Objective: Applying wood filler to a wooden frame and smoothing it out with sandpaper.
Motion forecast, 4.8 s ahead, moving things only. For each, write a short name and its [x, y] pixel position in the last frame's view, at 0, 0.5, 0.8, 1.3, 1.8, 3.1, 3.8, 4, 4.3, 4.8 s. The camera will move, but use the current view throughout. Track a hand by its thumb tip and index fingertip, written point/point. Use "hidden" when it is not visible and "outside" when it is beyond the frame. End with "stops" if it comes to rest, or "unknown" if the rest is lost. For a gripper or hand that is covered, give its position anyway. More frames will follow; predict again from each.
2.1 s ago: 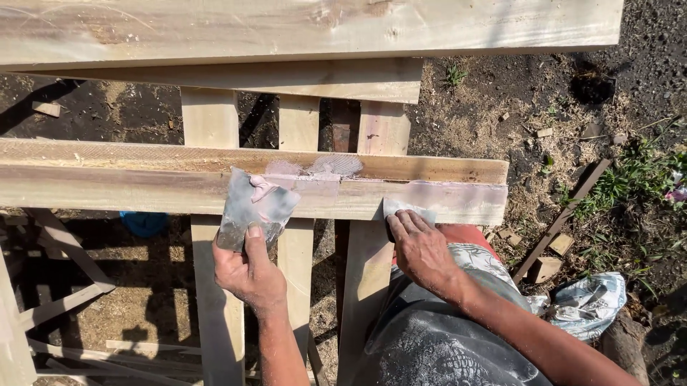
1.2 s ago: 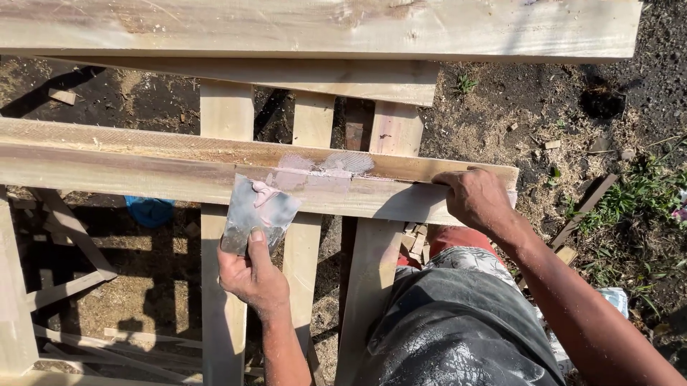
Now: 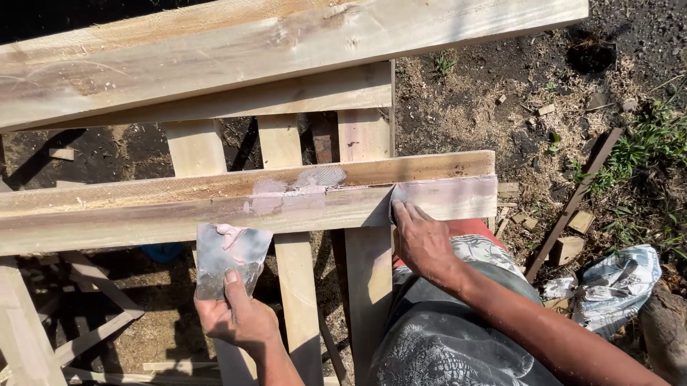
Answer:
flat metal putty scraper: [232, 258] [271, 257] [323, 228] [330, 204] [226, 235] [210, 250] [208, 255] [209, 257] [220, 248] [229, 331]
flat metal putty scraper: [400, 204] [390, 224] [384, 223] [396, 223] [383, 188] [383, 177] [401, 198] [398, 198] [378, 249] [489, 183]
left hand: [230, 275]/[218, 269] [267, 272]/[257, 252] [319, 247]/[319, 229] [308, 233]/[301, 215] [225, 260]/[216, 248] [210, 270]/[204, 264] [207, 274]/[202, 269] [209, 275]/[204, 270] [218, 266]/[211, 261] [232, 344]/[222, 341]
right hand: [396, 229]/[396, 202] [406, 234]/[386, 222] [402, 244]/[382, 228] [413, 228]/[398, 211] [397, 197]/[385, 185] [399, 175]/[386, 171] [396, 230]/[386, 201] [394, 237]/[382, 202] [390, 257]/[382, 244] [486, 180]/[475, 178]

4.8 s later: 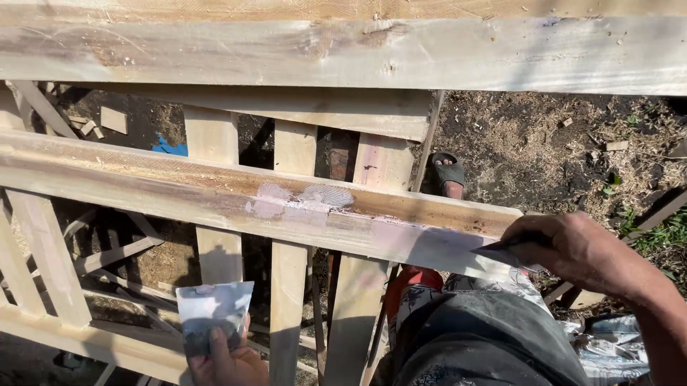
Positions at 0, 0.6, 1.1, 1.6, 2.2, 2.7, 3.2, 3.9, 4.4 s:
flat metal putty scraper: [214, 316] [254, 375] [284, 352] [318, 253] [323, 243] [308, 258] [249, 258] [329, 265] [268, 253]
flat metal putty scraper: [508, 252] [412, 204] [415, 211] [380, 219] [372, 253] [362, 253] [403, 275] [412, 262] [381, 243]
left hand: [213, 331]/[206, 324] outside/[244, 371] [280, 370]/[276, 356] [311, 268]/[305, 247] [322, 264]/[305, 238] [311, 279]/[296, 251] [253, 284]/[234, 256] [326, 281]/[329, 262] [264, 276]/[261, 249]
right hand: [505, 250]/[495, 240] [421, 204]/[404, 179] [424, 209]/[401, 183] [388, 239]/[383, 207] [381, 269]/[372, 247] [380, 282]/[367, 251] [400, 278]/[400, 247] [393, 238]/[394, 246] [386, 255]/[393, 230]

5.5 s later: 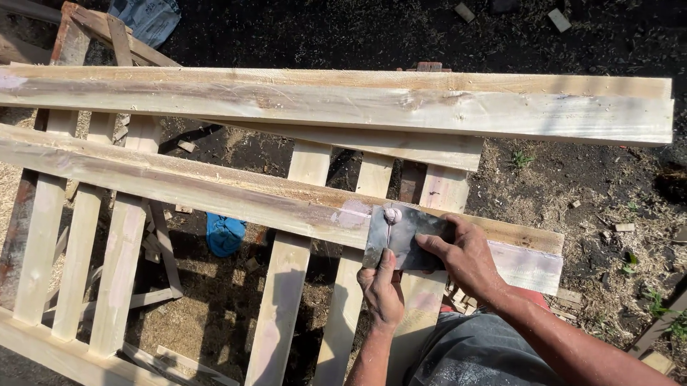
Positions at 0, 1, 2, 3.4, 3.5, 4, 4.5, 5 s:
flat metal putty scraper: [388, 236] [293, 280] [283, 275] [275, 274] [274, 274] [270, 267] [269, 275] [269, 274]
flat metal putty scraper: [422, 239] [440, 229] [447, 224] [450, 245] [451, 248] [430, 240] [431, 226] [432, 225]
left hand: [386, 254]/[395, 257] [285, 289]/[285, 279] [277, 281]/[278, 274] [272, 280]/[274, 273] [269, 281]/[271, 277] [263, 277]/[266, 271] [265, 283]/[267, 278] [263, 281]/[267, 277]
right hand: [422, 237]/[425, 234] [463, 239]/[457, 234] [457, 220]/[449, 217] [446, 273]/[439, 244] [444, 277]/[437, 249] [439, 245]/[429, 235] [431, 247]/[422, 223] [438, 238]/[424, 226]

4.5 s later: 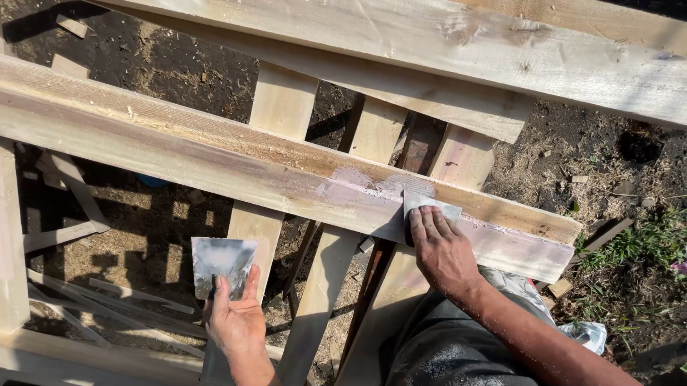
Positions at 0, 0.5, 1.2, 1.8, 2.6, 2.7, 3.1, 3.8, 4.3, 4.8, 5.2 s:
flat metal putty scraper: [222, 267] [221, 264] [221, 269] [218, 269] [223, 353] [232, 357] [246, 347] [207, 364] [229, 359] stops
flat metal putty scraper: [429, 213] [435, 217] [419, 208] [419, 243] [437, 192] [434, 190] [433, 192] [431, 188] [405, 185] [401, 186] [390, 177]
left hand: [218, 279]/[220, 271] [213, 276]/[218, 268] [218, 278]/[217, 269] [216, 283]/[218, 273] [226, 363]/[232, 346] [236, 364]/[242, 346] [247, 356]/[245, 338] [209, 376]/[221, 357] [227, 373]/[233, 354] stops
right hand: [426, 238]/[419, 208] [442, 236]/[423, 216] [442, 225]/[423, 205] [412, 271]/[408, 240] [435, 189]/[427, 175] [434, 188]/[425, 173] [431, 190]/[426, 173] [448, 200]/[447, 184] [402, 182]/[396, 169] [397, 178]/[394, 167] [405, 179]/[404, 164]

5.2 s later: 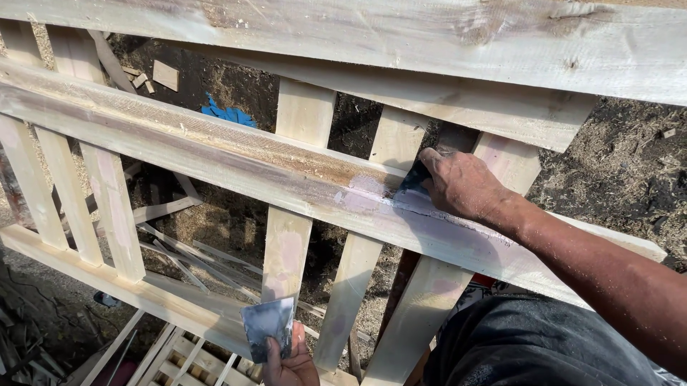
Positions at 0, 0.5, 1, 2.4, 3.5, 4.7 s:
flat metal putty scraper: [268, 327] [263, 337] [262, 344] [260, 278] [255, 284] [280, 343]
flat metal putty scraper: [414, 180] [409, 195] [417, 182] [434, 226] [442, 266] [396, 198]
left hand: [266, 339]/[274, 323] [263, 346]/[270, 329] [262, 356]/[273, 337] [256, 290]/[263, 276] [252, 297]/[263, 282] [279, 358]/[292, 337]
right hand: [431, 183]/[431, 166] [432, 201]/[425, 187] [438, 188]/[435, 174] [435, 251]/[420, 226] [432, 291]/[420, 264] [390, 238]/[397, 236]

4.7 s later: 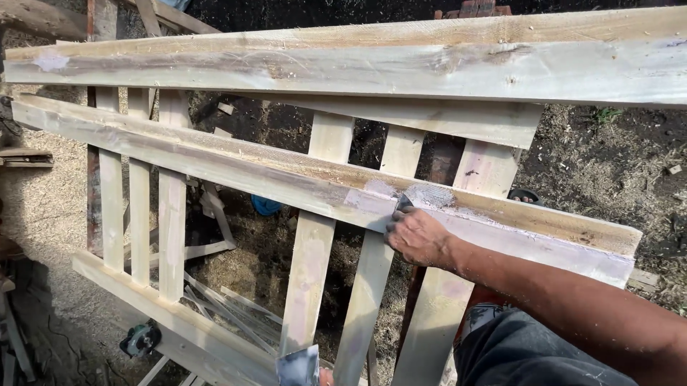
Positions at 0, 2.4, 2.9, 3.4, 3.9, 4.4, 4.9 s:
flat metal putty scraper: [298, 368] hidden outside outside [578, 376] outside outside
flat metal putty scraper: [403, 207] [441, 193] [431, 181] [621, 73] outside outside outside
right hand: [399, 242]/[405, 241] [435, 191]/[433, 178] [438, 190]/[434, 168] [640, 50]/[631, 48] unknown

